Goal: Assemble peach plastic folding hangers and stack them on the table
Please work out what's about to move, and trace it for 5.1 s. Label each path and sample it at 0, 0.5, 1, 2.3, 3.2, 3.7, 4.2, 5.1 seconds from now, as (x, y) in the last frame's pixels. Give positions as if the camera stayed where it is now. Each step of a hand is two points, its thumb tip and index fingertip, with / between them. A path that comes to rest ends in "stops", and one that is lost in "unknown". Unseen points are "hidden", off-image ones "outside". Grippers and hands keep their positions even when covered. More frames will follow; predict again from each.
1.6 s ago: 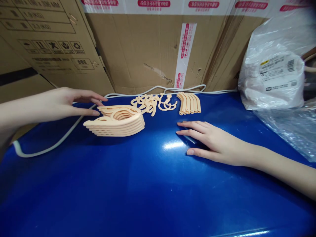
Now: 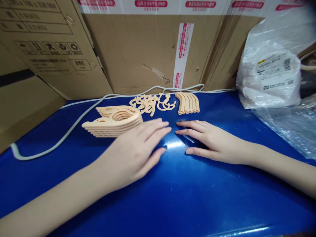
long curved peach hanger arm: (194, 102) (194, 102) (194, 102) (216, 122) (172, 155) (177, 155) stops
long curved peach hanger arm: (197, 102) (197, 102) (197, 102) (214, 117) (172, 150) stops
peach hanger hook: (170, 107) (170, 107) (170, 107) (170, 107) (170, 107) (170, 107) (162, 107) (181, 134)
left hand: (163, 147)/(170, 129) (169, 158)/(172, 135) (168, 158)/(173, 135) (165, 158)/(169, 136) (162, 155)/(159, 153) (162, 158)/(158, 154) stops
right hand: (187, 153)/(176, 134) (188, 153)/(176, 132) (188, 145)/(176, 124) (216, 119)/(213, 113) (182, 161)/(182, 152) (177, 139)/(178, 134) (158, 110)/(162, 109) (184, 143)/(191, 144)

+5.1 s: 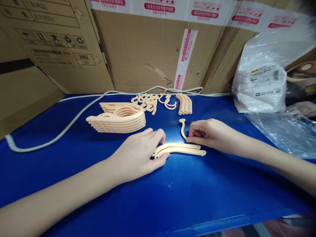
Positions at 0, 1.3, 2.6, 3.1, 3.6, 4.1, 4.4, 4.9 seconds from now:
peach hanger hook: (183, 132) (189, 127) (191, 126) stops
short notched peach hanger piece: hidden hidden hidden (160, 106) (158, 104) (160, 104) (163, 97) (171, 127)
left hand: (167, 152)/(161, 148) (163, 104)/(153, 103) (183, 117)/(173, 116) (174, 106)/(163, 104) (156, 101)/(147, 100) (159, 100)/(151, 100) (169, 88)/(163, 92) (186, 122)/(184, 125)
right hand: (186, 139)/(192, 141) (193, 134)/(198, 137) (196, 133)/(197, 134) (198, 133)/(198, 135) stops

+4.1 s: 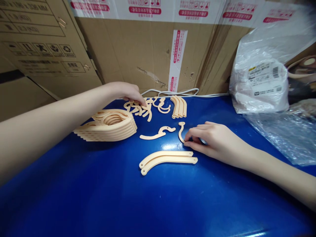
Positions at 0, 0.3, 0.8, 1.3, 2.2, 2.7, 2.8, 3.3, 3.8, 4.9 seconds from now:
peach hanger hook: (180, 134) (180, 134) (180, 135) (180, 135) (177, 140) (177, 140) (177, 140) (177, 137) (180, 136) (179, 124)
short notched peach hanger piece: (159, 134) (159, 134) (159, 134) (163, 141) (155, 140) stops
short notched peach hanger piece: (149, 110) (150, 103) (156, 137) (167, 132) (155, 138) stops
left hand: (148, 106)/(139, 106) (155, 94)/(150, 98) (173, 131)/(171, 133) (167, 131)/(165, 132) (131, 149)/(149, 143) (133, 147)/(148, 142) (134, 147)/(148, 142) (150, 168)/(145, 164) (157, 158)/(155, 162) (153, 141)/(155, 144)
right hand: (187, 143)/(188, 143) (187, 143)/(188, 143) (187, 144)/(188, 144) (186, 144)/(188, 144) (176, 153)/(166, 137) (175, 152)/(166, 136) (176, 151)/(166, 135) (185, 131)/(176, 128) (184, 128)/(185, 133) (168, 137)/(170, 142)

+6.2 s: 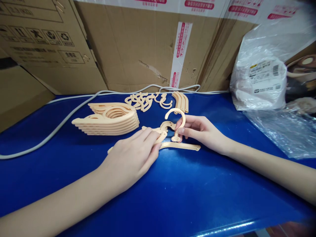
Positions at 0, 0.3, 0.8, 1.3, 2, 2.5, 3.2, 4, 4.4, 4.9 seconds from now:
long curved peach hanger arm: (159, 138) (158, 139) (160, 142) (165, 139) (167, 140) (168, 141) (169, 144) (161, 131) (166, 138) (168, 141)
left hand: (159, 143)/(160, 141) (159, 143)/(160, 142) (158, 147)/(156, 151) (163, 145)/(169, 140) (164, 146)/(168, 144) (164, 146)/(168, 143) (163, 148)/(169, 141) (159, 139)/(160, 133) (160, 142)/(169, 133) (162, 146)/(171, 139)
right hand: (175, 131)/(178, 134) (175, 131)/(176, 134) (178, 125)/(176, 117) (178, 126)/(175, 115) (178, 128)/(174, 119) (178, 129)/(172, 120) (177, 131)/(170, 118) (175, 133)/(174, 113) (178, 124)/(177, 110) (177, 129)/(172, 113)

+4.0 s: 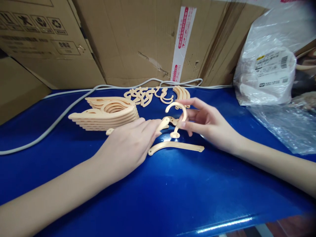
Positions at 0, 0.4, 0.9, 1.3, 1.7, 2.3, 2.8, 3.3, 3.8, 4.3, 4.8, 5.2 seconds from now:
long curved peach hanger arm: (161, 126) (166, 132) (169, 137) (170, 138) (169, 138) (169, 138) (110, 143) (141, 156) (139, 158) (138, 158) stops
long curved peach hanger arm: (176, 145) (176, 145) (176, 145) (176, 145) (176, 145) (176, 145) (176, 145) (182, 139) (178, 141) (178, 145) (178, 141) (174, 142)
peach hanger hook: (184, 115) (185, 111) (180, 114) (183, 115) (185, 113) (184, 115) (183, 120) (166, 113) (167, 116) stops
left hand: (160, 133)/(161, 128) (161, 137)/(170, 127) (163, 141)/(173, 134) (158, 143)/(168, 135) (158, 141)/(166, 135) (159, 142)/(165, 136) (163, 144)/(171, 132) (167, 137)/(164, 137) (166, 138)/(164, 136) (166, 136)/(164, 136) stops
right hand: (177, 127)/(175, 107) (181, 118)/(179, 104) (179, 123)/(173, 107) (179, 124)/(175, 108) (177, 122)/(176, 105) (178, 123)/(174, 106) (173, 137)/(171, 111) (182, 144)/(168, 117) (185, 142)/(180, 144) (182, 137)/(173, 139) (180, 138)/(182, 142) (176, 149)/(181, 147)

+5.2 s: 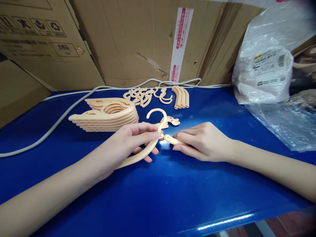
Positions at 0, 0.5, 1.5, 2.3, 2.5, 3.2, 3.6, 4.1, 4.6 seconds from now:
long curved peach hanger arm: (136, 159) (138, 162) (138, 160) (140, 161) (145, 161) (110, 144) (112, 145) (112, 144) (116, 142)
long curved peach hanger arm: (174, 141) (172, 143) (171, 144) (174, 148) (183, 147) (181, 147) (186, 135) (179, 129) (179, 123)
peach hanger hook: (165, 117) (170, 123) (166, 119) (173, 124) (177, 126) (178, 129) (179, 130) (168, 140) (172, 144)
left hand: (165, 134)/(164, 134) (167, 139)/(168, 140) (166, 141)/(164, 141) (166, 144)/(166, 147) (168, 148)/(167, 151) (166, 156)/(162, 151) (168, 155)/(163, 149) (168, 154)/(163, 152) (172, 158)/(167, 150)
right hand: (175, 148)/(180, 147) (173, 147)/(179, 145) (173, 150)/(170, 144) (175, 153)/(177, 147) (176, 156)/(186, 142) (177, 152)/(184, 148) (180, 142)/(175, 121) (186, 132)/(179, 123) (179, 142)/(177, 139)

